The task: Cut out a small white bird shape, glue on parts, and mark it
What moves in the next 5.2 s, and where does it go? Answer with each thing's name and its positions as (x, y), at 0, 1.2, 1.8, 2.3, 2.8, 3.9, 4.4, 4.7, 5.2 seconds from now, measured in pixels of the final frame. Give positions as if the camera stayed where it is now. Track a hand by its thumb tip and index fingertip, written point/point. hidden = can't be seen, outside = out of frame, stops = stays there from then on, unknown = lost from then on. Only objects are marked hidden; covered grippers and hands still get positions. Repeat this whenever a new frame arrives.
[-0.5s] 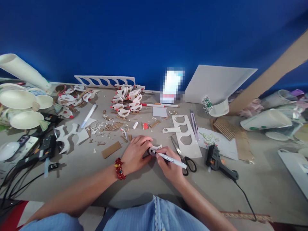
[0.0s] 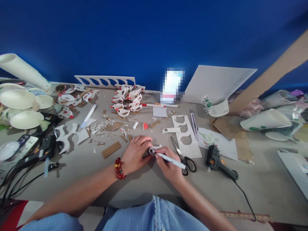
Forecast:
white marker pen: (170, 160) (171, 160) (170, 160) (171, 160) (171, 160) (186, 161) (183, 164) (222, 163) (187, 152)
left hand: (150, 155)/(153, 149) (151, 154)/(153, 149) (151, 154)/(153, 149) (151, 154)/(153, 149) (151, 155)/(153, 150) (151, 155)/(153, 149) (150, 153)/(152, 144) (149, 150)/(151, 141) (152, 152)/(154, 144)
right hand: (158, 155)/(156, 155) (159, 155)/(157, 156) (159, 156)/(157, 157) (159, 155)/(157, 156) (159, 155)/(157, 155) (173, 150)/(169, 145) (174, 152)/(170, 143) (203, 151)/(192, 145) (176, 151)/(175, 150)

